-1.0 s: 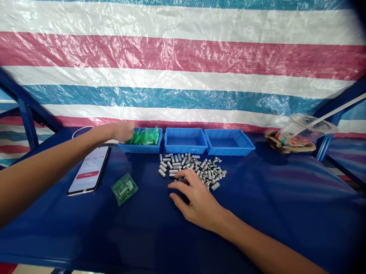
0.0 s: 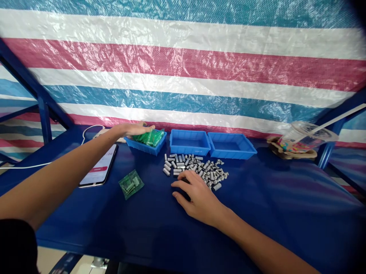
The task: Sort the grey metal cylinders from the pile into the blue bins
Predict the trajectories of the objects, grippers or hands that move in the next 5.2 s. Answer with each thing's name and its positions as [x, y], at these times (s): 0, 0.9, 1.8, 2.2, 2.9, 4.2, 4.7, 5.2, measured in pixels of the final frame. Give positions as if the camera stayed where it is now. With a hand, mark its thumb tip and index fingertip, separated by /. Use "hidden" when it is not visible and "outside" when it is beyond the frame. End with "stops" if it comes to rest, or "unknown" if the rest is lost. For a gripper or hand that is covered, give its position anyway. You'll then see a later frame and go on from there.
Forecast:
small green zip bag: [131, 184] [131, 184] [135, 184] [179, 172] [181, 164] [186, 191] [173, 183] [175, 171]
right hand: [175, 192]/[171, 186] [176, 194]/[172, 187] [177, 192]/[171, 187] [188, 169]/[182, 166] [194, 174]/[189, 176] [185, 173]/[180, 174] [182, 183]/[186, 186] [186, 184]/[180, 180]

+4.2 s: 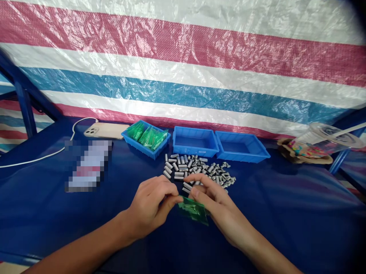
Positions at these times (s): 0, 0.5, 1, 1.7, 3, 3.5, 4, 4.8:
small green zip bag: [193, 210] [177, 199] [178, 181] [140, 130] hidden hidden hidden hidden
pile of grey metal cylinders: [199, 172] [199, 172] [199, 172] [199, 172] [199, 172] [199, 172] [199, 172] [196, 182]
left hand: [178, 192]/[174, 197] [170, 182]/[174, 181] [174, 176]/[174, 181] [138, 130]/[135, 127] [176, 183]/[182, 173] [157, 150]/[156, 145] [188, 182]/[189, 165] [190, 187]/[193, 164]
right hand: [190, 184]/[184, 182] [187, 197]/[190, 199] [191, 195]/[184, 191] [187, 194]/[182, 189] unknown

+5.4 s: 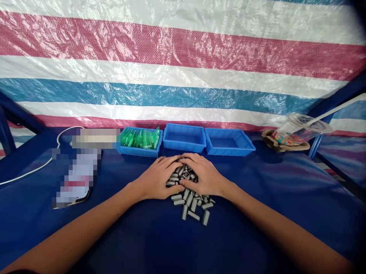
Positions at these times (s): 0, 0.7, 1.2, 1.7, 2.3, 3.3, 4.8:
pile of grey metal cylinders: [189, 186] [183, 200] stops
grey metal cylinder: hidden hidden hidden hidden [143, 174] [172, 176] [191, 143]
left hand: [183, 188]/[186, 164] [177, 181]/[182, 169] [155, 150]/[159, 148] [160, 170]/[165, 166] [144, 174]/[152, 168] [166, 180]/[168, 176] [153, 180]/[151, 177]
right hand: [182, 181]/[178, 162] [191, 151]/[189, 138] [198, 151]/[193, 145] [188, 169]/[183, 161] [178, 176]/[174, 170] [176, 185]/[171, 181] [176, 179]/[174, 168]

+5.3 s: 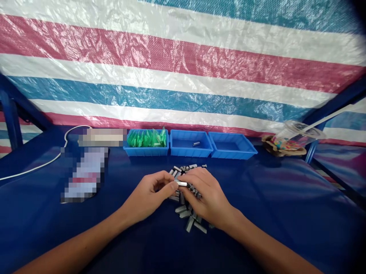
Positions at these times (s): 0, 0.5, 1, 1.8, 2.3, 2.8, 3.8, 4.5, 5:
grey metal cylinder: [181, 183] [178, 184] [192, 137] [192, 141] stops
small metal screw: hidden hidden hidden [209, 170] [184, 182] [182, 181] [184, 188] [229, 143] [229, 143]
left hand: [178, 182]/[178, 186] [176, 186]/[177, 182] [167, 176]/[170, 173] [169, 179]/[171, 182] [178, 185]/[181, 184] [178, 181]/[181, 182] [178, 190]/[182, 185] [174, 184]/[179, 186] [177, 189]/[181, 189]
right hand: [182, 186]/[177, 182] [181, 187]/[177, 184] [199, 146]/[198, 132] [210, 170]/[207, 171] [193, 182]/[184, 182] [187, 185]/[182, 183] [188, 191]/[182, 188] [218, 178]/[217, 179] [204, 170]/[196, 170]

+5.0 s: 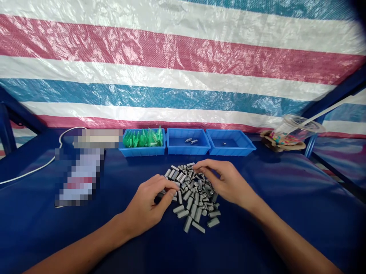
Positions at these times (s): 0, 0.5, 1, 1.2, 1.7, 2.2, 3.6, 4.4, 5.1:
grey metal cylinder: [176, 185] [174, 188] [171, 192] [174, 187] [177, 192] [175, 197] [175, 184] [178, 195] hidden
small metal screw: hidden hidden [177, 192] [179, 187] [181, 192] [229, 138] hidden hidden hidden
small metal screw: hidden hidden hidden hidden hidden hidden [179, 184] [182, 193] [233, 139]
left hand: [173, 190]/[178, 190] [178, 187]/[182, 192] [169, 193]/[174, 190] [171, 189]/[175, 187] [174, 195]/[178, 192] [170, 199]/[172, 203] [171, 186]/[176, 182] [176, 197]/[180, 194] [176, 194]/[181, 193]
right hand: [201, 170]/[192, 169] [185, 192]/[175, 192] [180, 189]/[179, 200] [180, 191]/[178, 194] [182, 196]/[177, 190] [218, 150]/[225, 139] [179, 185]/[177, 184] [186, 192]/[185, 193] [198, 157]/[197, 153]

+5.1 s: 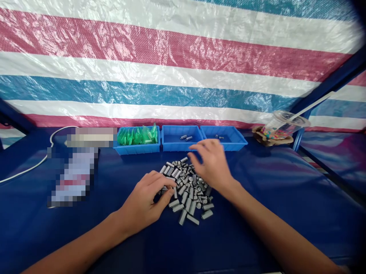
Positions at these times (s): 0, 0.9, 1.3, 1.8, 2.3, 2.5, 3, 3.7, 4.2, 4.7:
small metal screw: hidden [172, 180] [173, 175] [175, 178] [172, 180] [194, 151] [223, 137] stops
left hand: [170, 189]/[175, 188] [171, 177]/[172, 196] [167, 180]/[171, 183] [168, 180]/[170, 184] [166, 187]/[172, 180] [166, 187]/[172, 175] [170, 189]/[175, 191] [169, 178]/[170, 182] [170, 179]/[175, 179] [169, 181]/[174, 184]
right hand: [192, 152]/[191, 149] [178, 184]/[171, 187] [175, 182]/[170, 178] [176, 183]/[174, 185] [175, 184]/[173, 186] [201, 154]/[201, 151] [181, 161]/[175, 159] [177, 180]/[172, 179] [173, 181]/[174, 180] [174, 182]/[170, 183]

